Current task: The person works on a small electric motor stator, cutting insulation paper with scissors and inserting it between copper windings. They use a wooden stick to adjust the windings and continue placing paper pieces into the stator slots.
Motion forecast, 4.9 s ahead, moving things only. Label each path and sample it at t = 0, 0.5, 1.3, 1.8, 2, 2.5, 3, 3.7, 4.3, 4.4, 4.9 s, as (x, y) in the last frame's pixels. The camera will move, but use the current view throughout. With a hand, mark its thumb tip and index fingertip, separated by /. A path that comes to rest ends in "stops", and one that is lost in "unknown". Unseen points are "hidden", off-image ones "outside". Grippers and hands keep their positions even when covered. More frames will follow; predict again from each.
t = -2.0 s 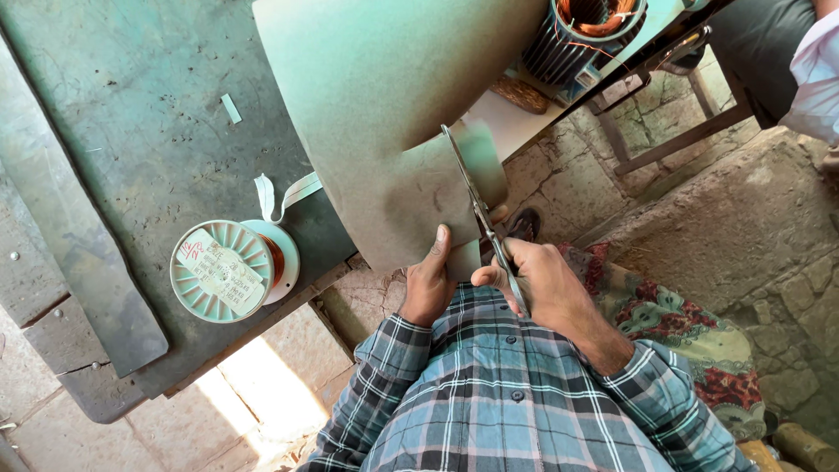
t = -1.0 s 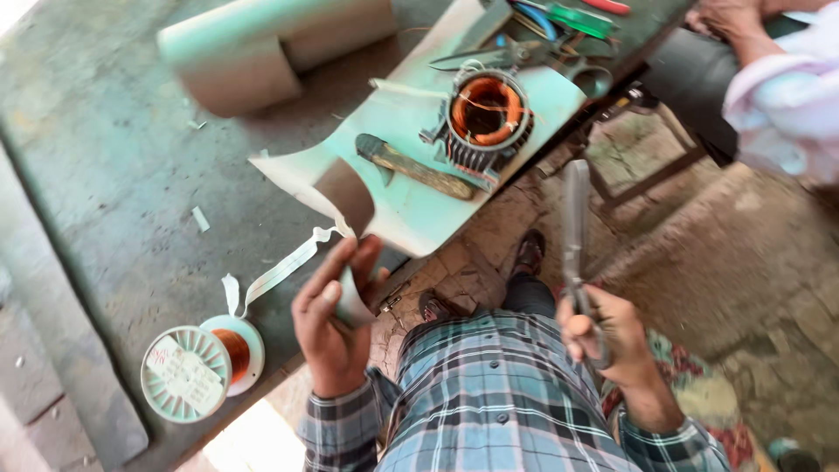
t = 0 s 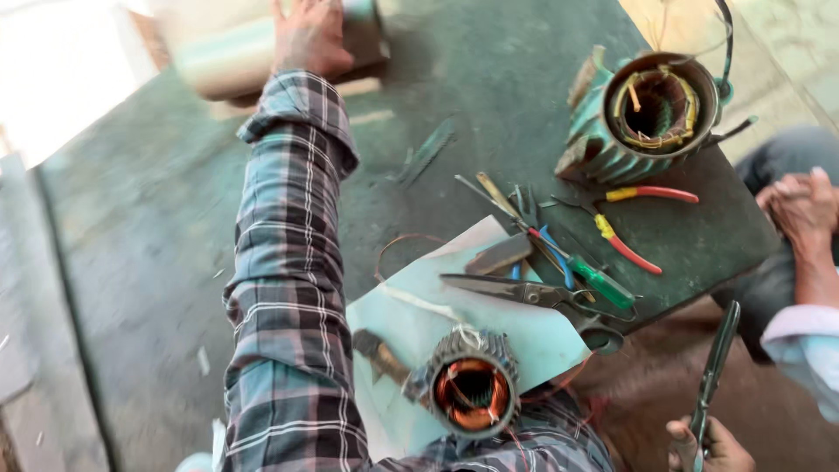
large metal scissors: (708, 387) (727, 406) (654, 288) (615, 254) (633, 261) (638, 271) (638, 271) (613, 262) (714, 396) (694, 409) (670, 403)
insulation paper strip: hidden hidden (285, 153) (320, 251) (408, 286) (499, 399) (603, 432) (561, 382) (579, 376) (576, 373) (571, 370)
insulation paper strip: (400, 229) (435, 92) (335, 131) (399, 206) (487, 243) (576, 368) (533, 395) (552, 328) (537, 335) (536, 332) (536, 327)
right hand: (667, 411)/(677, 425) (687, 435)/(688, 440) (671, 340)/(694, 323) (645, 300)/(646, 265) (653, 306)/(657, 262) (653, 359)/(644, 350) (670, 416)/(644, 396) (649, 296)/(659, 288) outside/(664, 418) outside/(658, 420) outside/(653, 428)

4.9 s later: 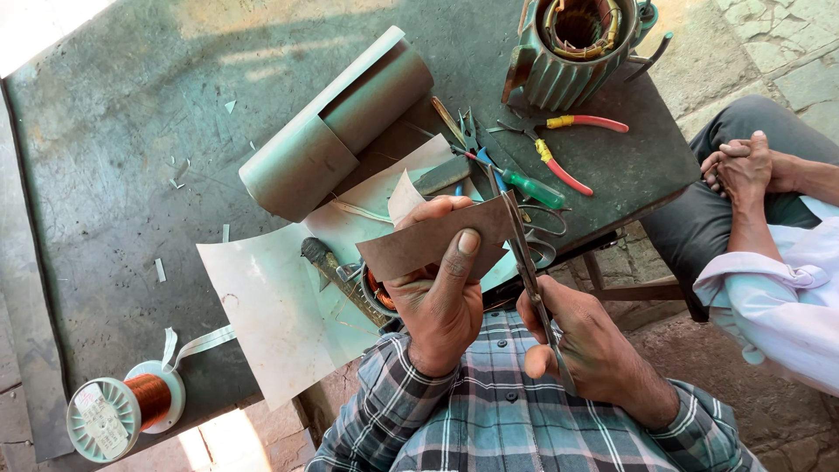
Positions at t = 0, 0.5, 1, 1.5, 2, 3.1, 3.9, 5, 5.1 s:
large metal scissors: (531, 282) (522, 275) (581, 247) (671, 249) (676, 203) (528, 291) (523, 280) (539, 178) (539, 178)
insulation paper strip: (435, 240) (433, 244) (457, 260) (416, 275) hidden (457, 267) (465, 274) hidden hidden
insulation paper strip: (405, 198) (405, 202) (446, 207) (503, 254) (500, 275) (431, 242) (430, 249) outside outside
left hand: (466, 244)/(438, 212) (463, 246)/(438, 217) (488, 267)/(475, 240) (397, 251)/(431, 262) (534, 302)/(545, 252) (449, 242)/(425, 217) (451, 246)/(430, 221) outside/(253, 460) outside
right hand: (533, 371)/(534, 323) (508, 359)/(534, 326) (524, 316)/(547, 292) (557, 304)/(583, 292) (578, 302)/(603, 279) (535, 373)/(527, 332) (517, 367)/(543, 344) (601, 177)/(604, 144) (619, 130)/(614, 124)

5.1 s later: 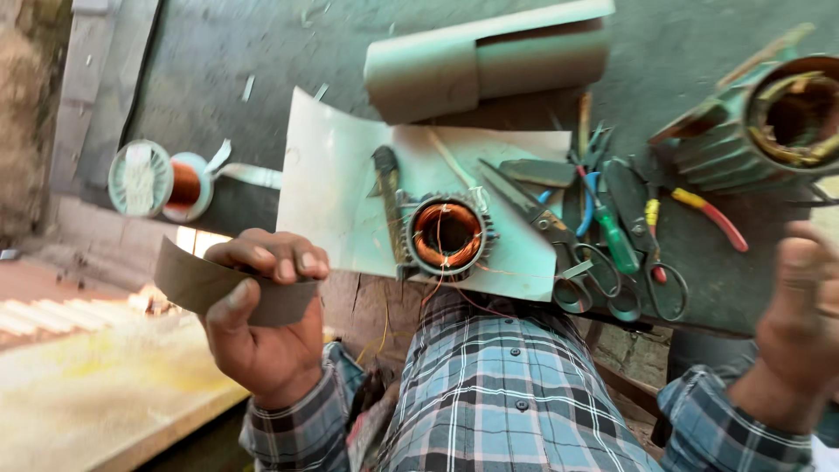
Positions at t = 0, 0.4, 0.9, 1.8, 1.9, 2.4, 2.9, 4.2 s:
insulation paper strip: (233, 288) (246, 242) (337, 177) (353, 176) (381, 172) (412, 177) (417, 182) (455, 218)
small motor stator with copper windings: (447, 236) (447, 236) (447, 236) (447, 236) (447, 236) (462, 212) (463, 212) (474, 226)
left hand: (246, 290)/(266, 273) (271, 242)/(278, 218) (361, 190)/(380, 170) (394, 188)/(400, 184) (420, 177)/(412, 177) (449, 191)/(445, 170) (454, 192)/(450, 173) (458, 227)/(485, 193)
right hand: (787, 236)/(784, 227) (614, 268)/(626, 255) (484, 335)/(485, 352) (526, 247)/(532, 230) (538, 229)/(547, 207) (479, 219)/(471, 180) (480, 235)/(480, 186) (493, 247)/(507, 208)

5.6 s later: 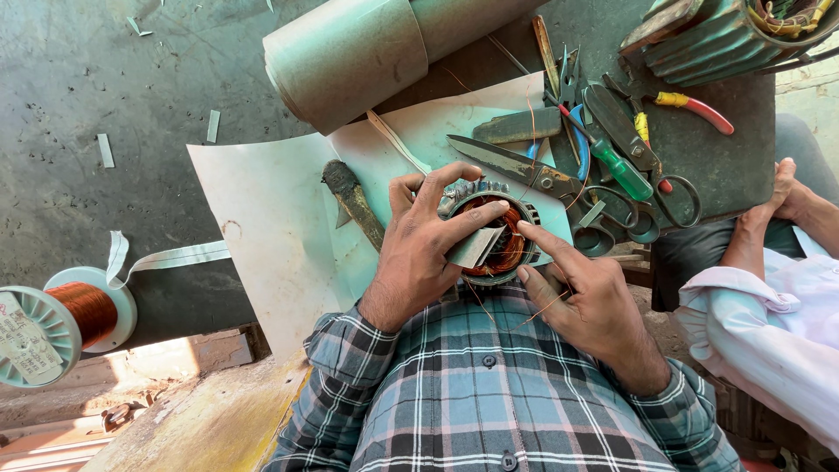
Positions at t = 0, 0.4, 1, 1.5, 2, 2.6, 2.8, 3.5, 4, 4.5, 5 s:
insulation paper strip: hidden hidden hidden hidden hidden hidden hidden hidden (321, 227) (348, 221) (354, 239)
insulation paper strip: (475, 246) (460, 250) (500, 280) (494, 272) (391, 250) (410, 263) (409, 264) (472, 310) (665, 205) (643, 202) (623, 205)
left hand: (477, 256)/(505, 209) (486, 238)/(491, 213) (497, 289)/(486, 266) (497, 283)/(486, 266) (449, 258)/(448, 236) (456, 270)/(461, 250) (454, 271)/(461, 249) (517, 338)/(544, 274) (358, 218)/(364, 183) (373, 223)/(317, 180) (505, 270)/(486, 196)
right hand: (521, 278)/(525, 220) (537, 265)/(538, 217) (539, 274)/(509, 251) (550, 268)/(553, 270) (520, 273)/(513, 253) (472, 284)/(498, 282) (482, 281)/(499, 278) (513, 343)/(535, 270) (633, 249)/(672, 216) (616, 238)/(657, 206) (591, 238)/(639, 209)

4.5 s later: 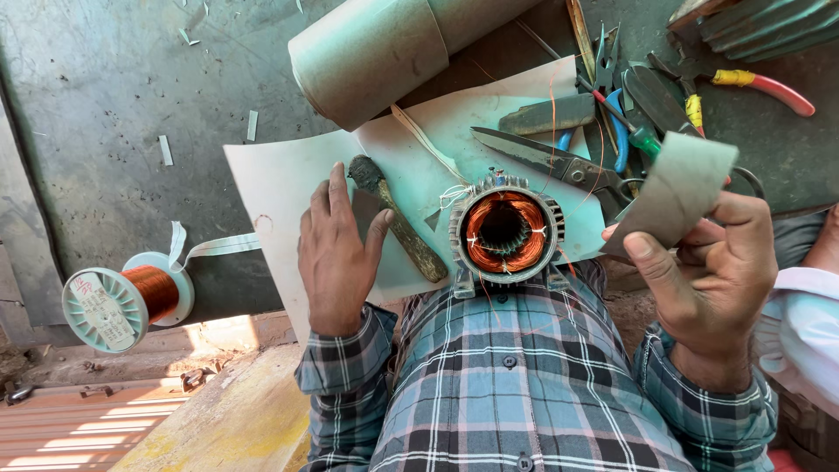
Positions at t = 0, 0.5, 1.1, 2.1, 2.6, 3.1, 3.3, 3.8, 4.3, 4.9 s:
insulation paper strip: (364, 210) (356, 229) stops
insulation paper strip: (674, 194) (652, 196) (642, 210) (619, 211) (582, 337) (710, 203) (706, 202) (682, 203) (631, 196) (562, 198)
left hand: (389, 212)/(335, 169) (516, 264)/(496, 187) (507, 263)/(499, 244) (350, 312)/(330, 300) (529, 301)/(570, 261) (469, 297)/(486, 289) (455, 280)/(494, 228) (523, 310)/(547, 224) (535, 306)/(541, 231) (532, 286)/(536, 228)
right hand: (641, 233)/(690, 199) (615, 232)/(671, 201) (611, 234)/(651, 201) (608, 239)/(615, 185) (565, 374)/(554, 348) (661, 241)/(732, 219) (656, 238)/(724, 218) (646, 238)/(691, 215) (602, 230)/(634, 187) (557, 230)/(577, 211)

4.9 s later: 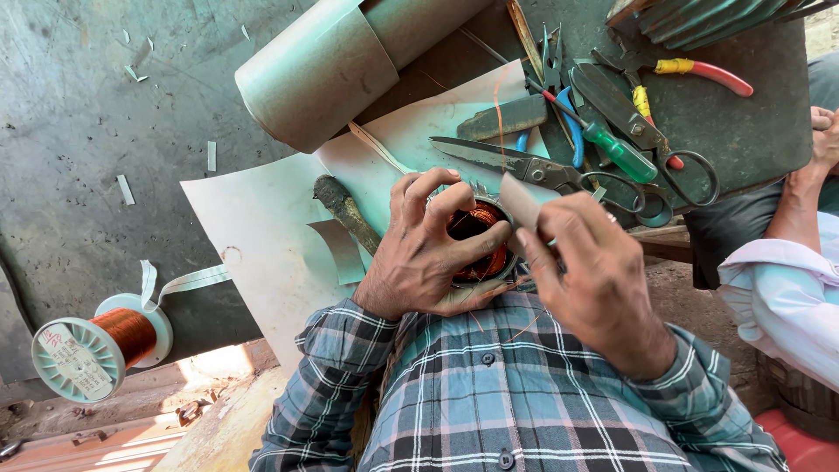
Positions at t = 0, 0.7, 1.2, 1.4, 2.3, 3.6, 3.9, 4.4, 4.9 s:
insulation paper strip: (522, 203) (517, 194) (499, 199) (500, 193) (458, 202) (492, 200) (493, 205) (492, 212) (473, 211)
small motor stator with copper windings: (477, 239) (475, 241) (449, 248) (440, 254) (428, 260) (436, 244) (442, 241) stops
left hand: (506, 291)/(503, 234) (496, 284)/(503, 231) (416, 295)/(376, 220) (385, 272)/(367, 213) (445, 270)/(419, 181) (442, 253)/(437, 200) (443, 256)/(431, 214) (442, 262)/(437, 221) (442, 255)/(443, 228)
right hand: (521, 235)/(536, 216) (511, 242)/(530, 205) (504, 244)/(518, 213) (500, 245)/(514, 203) (477, 226)/(482, 199) (496, 252)/(499, 201) (491, 252)/(498, 203) (495, 229)/(506, 204) (495, 221)/(489, 204)

